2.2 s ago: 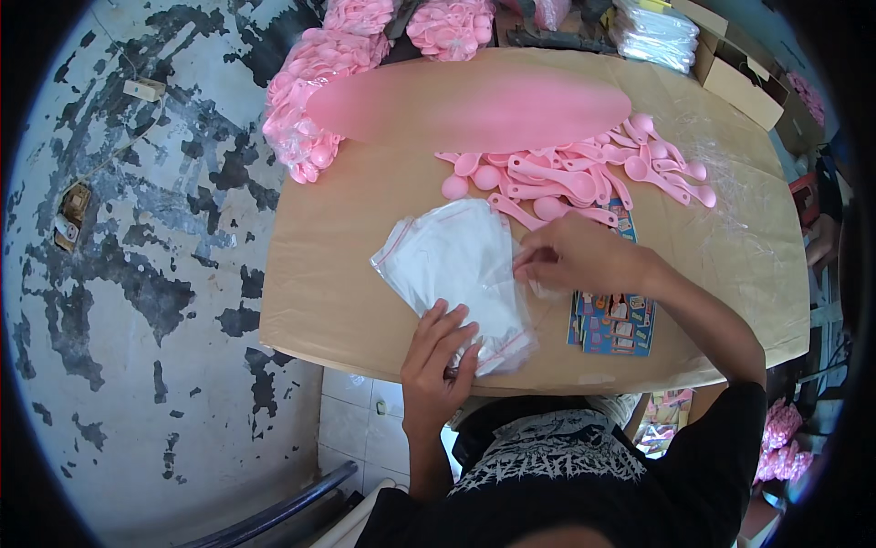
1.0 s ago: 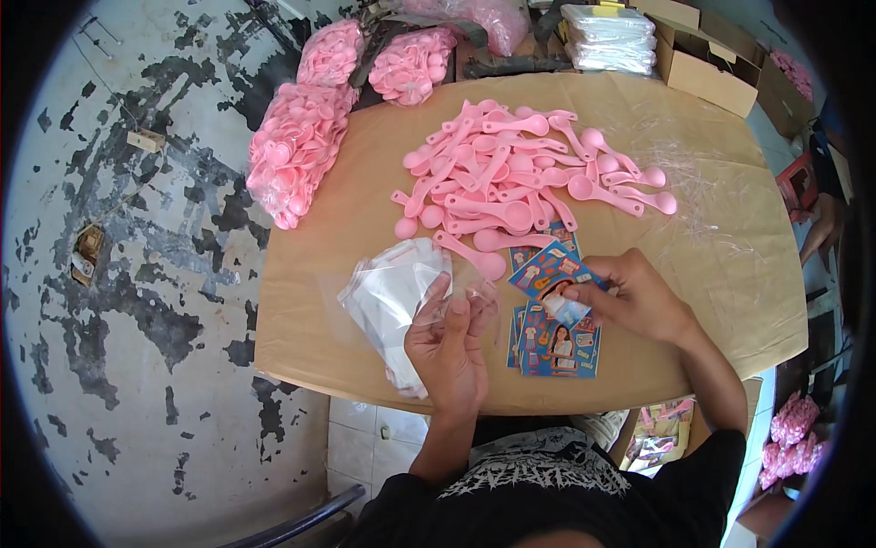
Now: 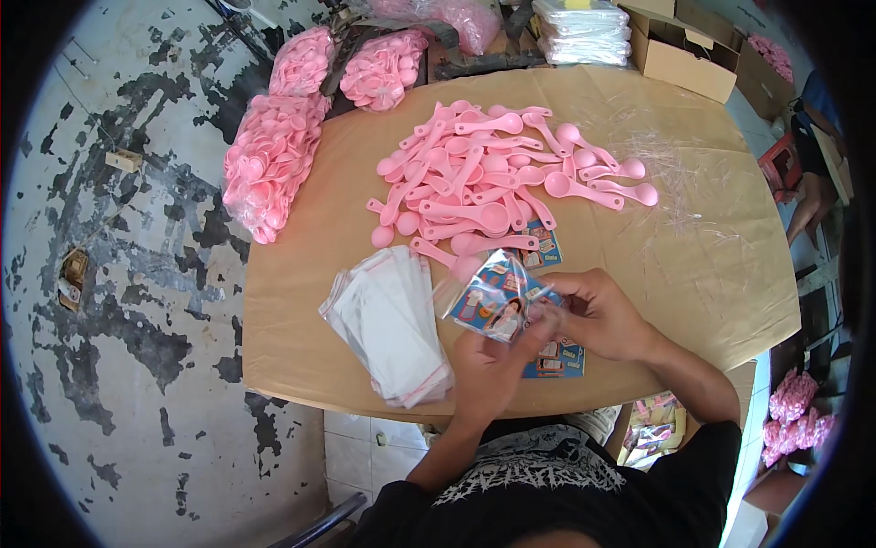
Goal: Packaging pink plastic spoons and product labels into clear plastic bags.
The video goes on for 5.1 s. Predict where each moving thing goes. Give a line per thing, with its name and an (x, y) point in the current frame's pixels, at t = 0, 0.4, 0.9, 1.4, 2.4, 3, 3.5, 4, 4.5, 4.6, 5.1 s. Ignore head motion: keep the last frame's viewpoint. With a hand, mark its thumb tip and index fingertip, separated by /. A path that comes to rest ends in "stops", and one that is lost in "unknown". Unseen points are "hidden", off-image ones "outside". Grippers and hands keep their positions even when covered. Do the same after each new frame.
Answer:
clear plastic bag: (495, 299) (505, 319) (526, 339) (460, 349) (401, 356) (414, 363) (430, 345) (452, 333) (662, 243) (601, 276) (568, 317)
blue printed label: (498, 300) (488, 322) (484, 345) (420, 373) (373, 373) (383, 378) (391, 366) (409, 354) (626, 240) (585, 275) (581, 353)
pink plastic spoon: (490, 244) (490, 244) (490, 244) (487, 242) (545, 304) (513, 294) (609, 251) (544, 295) (655, 248) (603, 282) (558, 326)
left hand: (540, 325)/(525, 286) (472, 328)/(482, 286) (474, 341)/(483, 292) (472, 365)/(425, 332) (398, 363)/(357, 331) (420, 369)/(371, 339) (427, 347)/(383, 319) (443, 351)/(397, 308) (570, 358)/(510, 257) (590, 348)/(548, 265) (545, 328)/(549, 296)
right hand: (536, 314)/(514, 295) (530, 325)/(513, 307) (527, 338)/(523, 330) (532, 264)/(525, 245) (586, 294)/(577, 291) (533, 303)/(519, 285) (585, 288)/(561, 279) (586, 281)/(580, 285) (700, 260)/(703, 245) (618, 292)/(620, 281) (598, 283)/(595, 273)

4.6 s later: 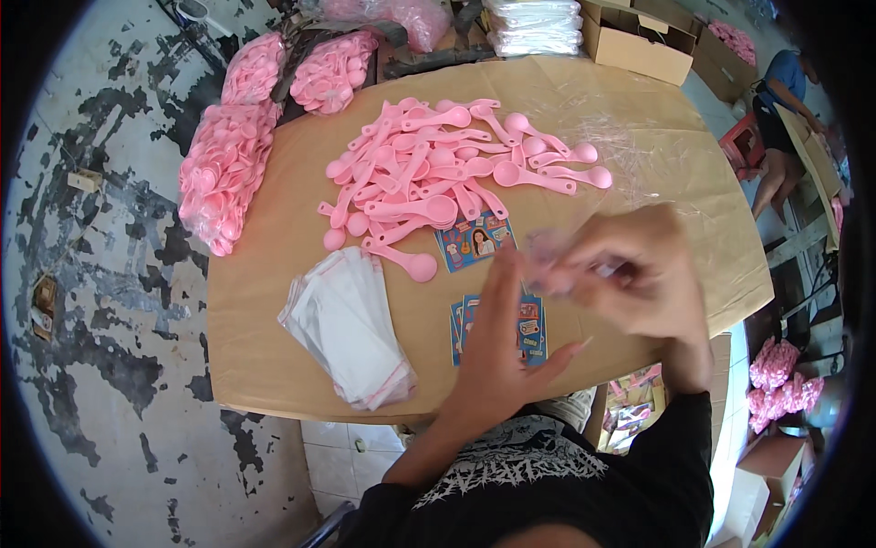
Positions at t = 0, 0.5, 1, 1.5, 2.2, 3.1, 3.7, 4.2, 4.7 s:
clear plastic bag: (561, 260) (530, 306) (519, 316) (522, 343) (518, 348) (498, 330) (491, 318) (502, 314) (506, 333)
blue printed label: (545, 260) (550, 340) (533, 360) (519, 386) (509, 392) (500, 365) (493, 343) (504, 342) (505, 352)
pink plastic spoon: (564, 266) (529, 312) (517, 326) (519, 346) (506, 350) (492, 335) (477, 307) (478, 303) (486, 308)
left hand: (557, 336)/(505, 253) (507, 318)/(510, 286) (480, 298)/(484, 264) (496, 320)/(493, 279) (495, 318)/(497, 281) (464, 299)/(480, 286) (457, 287)/(470, 263) (464, 294)/(479, 273) (459, 310)/(486, 303)
right hand: (581, 275)/(582, 264) (559, 268)/(555, 258) (548, 262)/(552, 249) (526, 293)/(518, 270) (517, 292)/(507, 275) (656, 153)/(648, 145) (508, 301)/(492, 283) (522, 284)/(500, 272) (551, 302)/(533, 309)

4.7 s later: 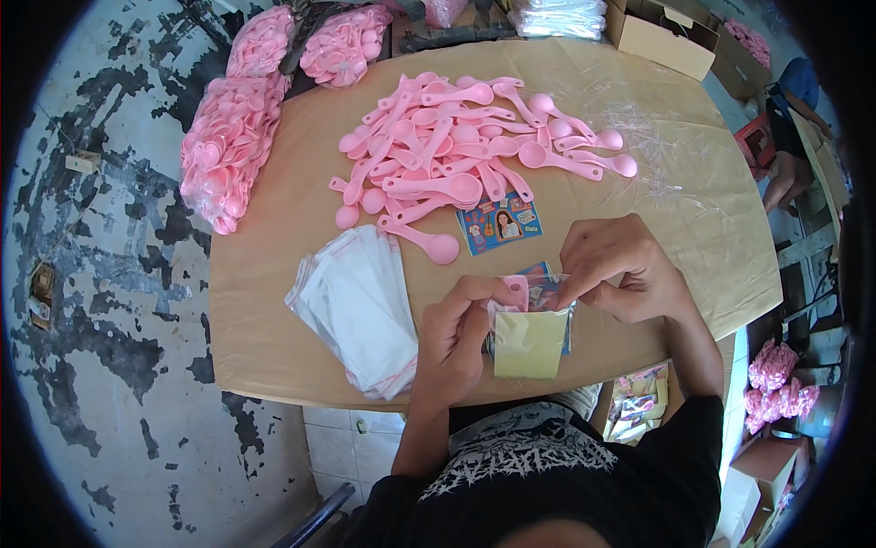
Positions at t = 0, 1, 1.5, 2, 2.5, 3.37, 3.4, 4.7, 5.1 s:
clear plastic bag: hidden (344, 316) (344, 316) (376, 294) (391, 327) (384, 338) (388, 335) (300, 357) (289, 355)
blue printed label: (543, 321) (543, 321) (543, 321) (543, 321) (531, 321) (487, 304) (485, 303) (304, 361) (304, 348)
pink plastic spoon: (441, 186) (441, 186) (441, 186) (441, 186) (441, 186) (441, 186) (441, 186) (426, 199) (422, 264)
left hand: (480, 298)/(509, 291) (351, 361)/(328, 330) (377, 340)/(338, 301) (406, 375)/(369, 304) (404, 303)/(392, 264) (417, 299)/(420, 268) (425, 301)/(428, 271) (321, 365)/(286, 310) (304, 355)/(280, 298)
right hand: (576, 292)/(560, 300) (616, 354)/(602, 320) (408, 312)/(427, 300) (433, 270)/(453, 271) (533, 302)/(537, 288) (494, 296)/(483, 286) (495, 302)/(483, 292) (426, 207)/(424, 195) (476, 199)/(458, 222)

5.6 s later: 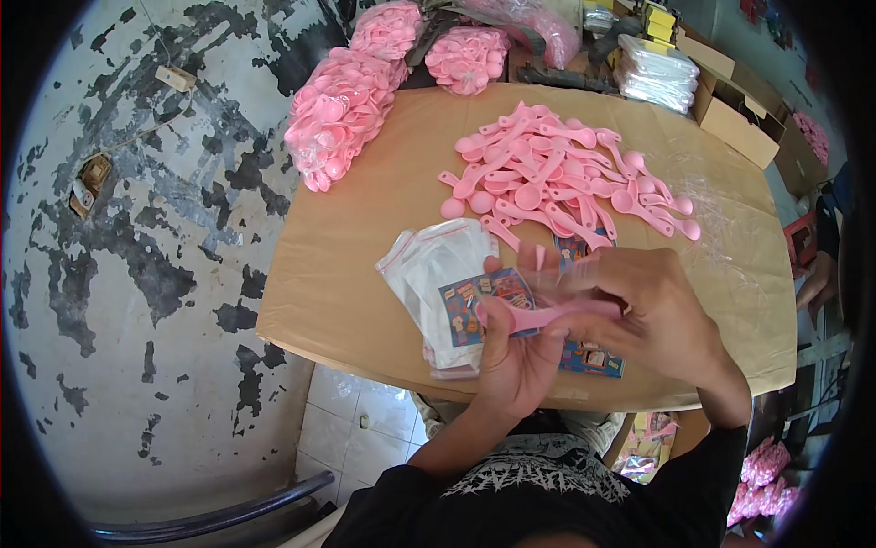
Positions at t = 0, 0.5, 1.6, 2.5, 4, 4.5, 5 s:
clear plastic bag: (520, 295) (666, 272) (594, 333) (592, 322) (590, 350) (594, 355) (611, 357)
blue printed label: (486, 306) (651, 276) (588, 367) (594, 349) (588, 361) (591, 369) (610, 370)
pink plastic spoon: (541, 316) (674, 273) (602, 325) (596, 310) (595, 305) (597, 310) (609, 323)
left hand: (482, 303)/(490, 250) (576, 332)/(547, 239) (580, 300)/(583, 274) (574, 281)/(584, 249) (570, 311)/(586, 311) (568, 311)/(582, 321) (596, 366)/(593, 338)
right hand: (566, 323)/(562, 283) (669, 241)/(687, 253) (611, 291)/(609, 269) (639, 310)/(629, 288) (644, 333)/(637, 329) (633, 338)/(625, 337) (628, 344)/(628, 312)

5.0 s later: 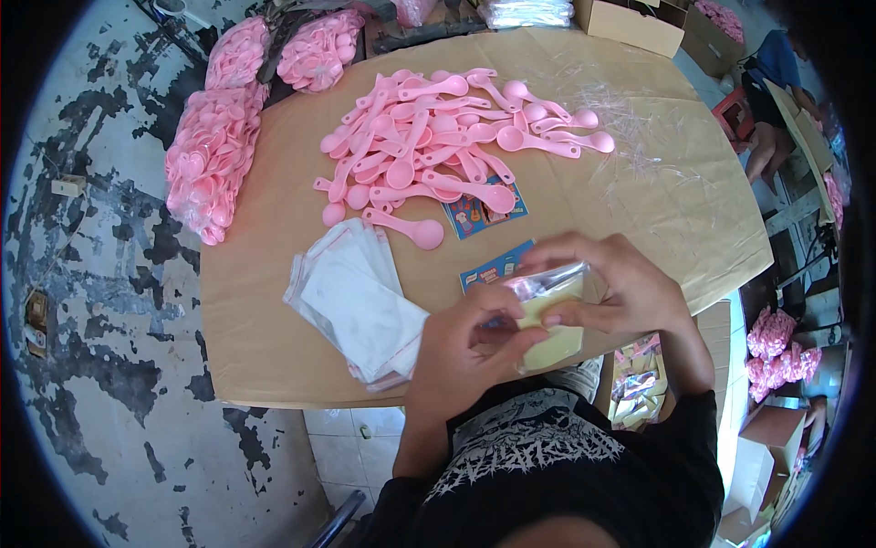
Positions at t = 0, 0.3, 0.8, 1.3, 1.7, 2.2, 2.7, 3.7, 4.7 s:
clear plastic bag: (547, 315) (661, 346) hidden hidden hidden hidden hidden hidden hidden
blue printed label: (550, 330) (662, 350) hidden hidden hidden hidden hidden hidden hidden
clear plastic bag: hidden (358, 293) (357, 295) (360, 319) (334, 326) (391, 334) (409, 343) (315, 337) (465, 313)
blue printed label: (485, 208) (485, 208) (485, 208) (485, 208) (485, 208) (488, 206) (488, 203) (450, 279) (432, 318)
left hand: (529, 335)/(514, 307) (391, 358)/(381, 333) (395, 356)/(381, 331) (403, 373)/(384, 319) (365, 326)/(378, 289) (409, 328)/(412, 295) (416, 322)/(427, 291) (390, 296)/(392, 264) (412, 327)/(395, 262)
right hand: (557, 301)/(543, 268) (650, 319)/(640, 297) (399, 295)/(412, 282) (434, 274)/(423, 275) (514, 218)/(502, 199) (518, 226)/(503, 178) (520, 213)/(499, 166) (487, 276)/(483, 271) (467, 314)/(464, 306)

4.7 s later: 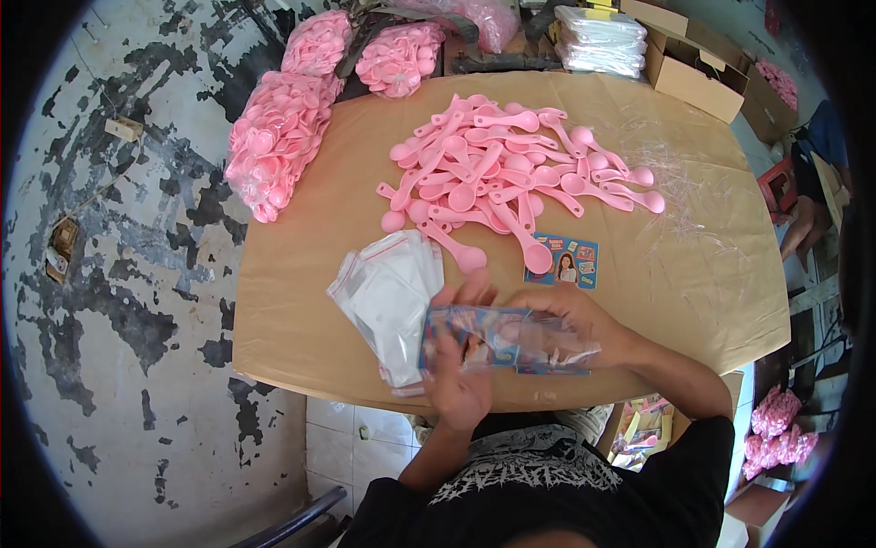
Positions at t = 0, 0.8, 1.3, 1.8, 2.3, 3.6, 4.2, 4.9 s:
clear plastic bag: (509, 340) (408, 338) (465, 326) (632, 280) (564, 323) (585, 342) (561, 332) (580, 337)
blue printed label: (474, 338) (358, 367) (417, 343) (619, 275) (580, 372) (586, 380) (573, 361) (586, 351)
pink plastic spoon: (524, 238) (568, 235) (516, 333) (620, 283) (556, 340) (573, 355) (549, 324) (565, 316)
left hand: (456, 344)/(448, 280) (411, 352)/(379, 294) (448, 329)/(441, 287) (581, 361)/(532, 266) (573, 351)/(585, 317) (549, 321)/(575, 299) (528, 301)/(543, 276) (540, 314)/(561, 297)
right hand: (505, 340)/(502, 333) (556, 251)/(554, 245) (538, 368)/(498, 319) (652, 307)/(659, 305) (589, 291)/(577, 277) (706, 190)/(695, 174) (573, 313)/(556, 301) (612, 303)/(597, 309)

